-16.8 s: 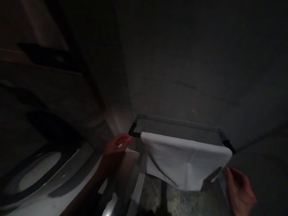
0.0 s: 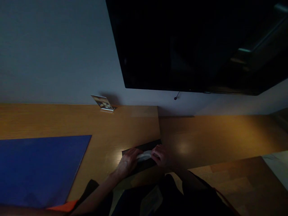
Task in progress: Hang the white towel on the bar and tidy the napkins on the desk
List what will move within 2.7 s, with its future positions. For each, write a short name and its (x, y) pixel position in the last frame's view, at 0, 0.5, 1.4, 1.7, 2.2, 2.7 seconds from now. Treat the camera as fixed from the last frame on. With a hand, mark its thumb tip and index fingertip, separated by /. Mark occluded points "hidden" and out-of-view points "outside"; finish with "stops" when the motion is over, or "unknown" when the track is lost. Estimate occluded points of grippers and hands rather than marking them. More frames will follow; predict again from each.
single white napkin: (144, 155) (145, 153) (139, 156) (136, 154) (142, 149) (145, 151)
left hand: (137, 159)/(142, 154) (140, 153)/(138, 155) (133, 154)/(137, 155) (122, 147)/(124, 148) (137, 156)/(141, 148) (143, 158)/(147, 154)
right hand: (152, 155)/(153, 157) (154, 150)/(158, 138) (144, 157)/(143, 152) (143, 158)/(146, 155) (145, 149)/(150, 153) (150, 155)/(149, 150)

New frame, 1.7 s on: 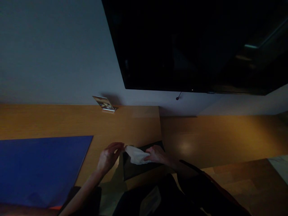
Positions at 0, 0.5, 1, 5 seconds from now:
single white napkin: (137, 155) (143, 150) (145, 153) hidden
left hand: (122, 148)/(124, 150) (137, 158)/(142, 150) (144, 160)/(148, 156) unknown
right hand: (144, 160)/(147, 157) (146, 150)/(150, 155) (151, 157)/(149, 152) unknown

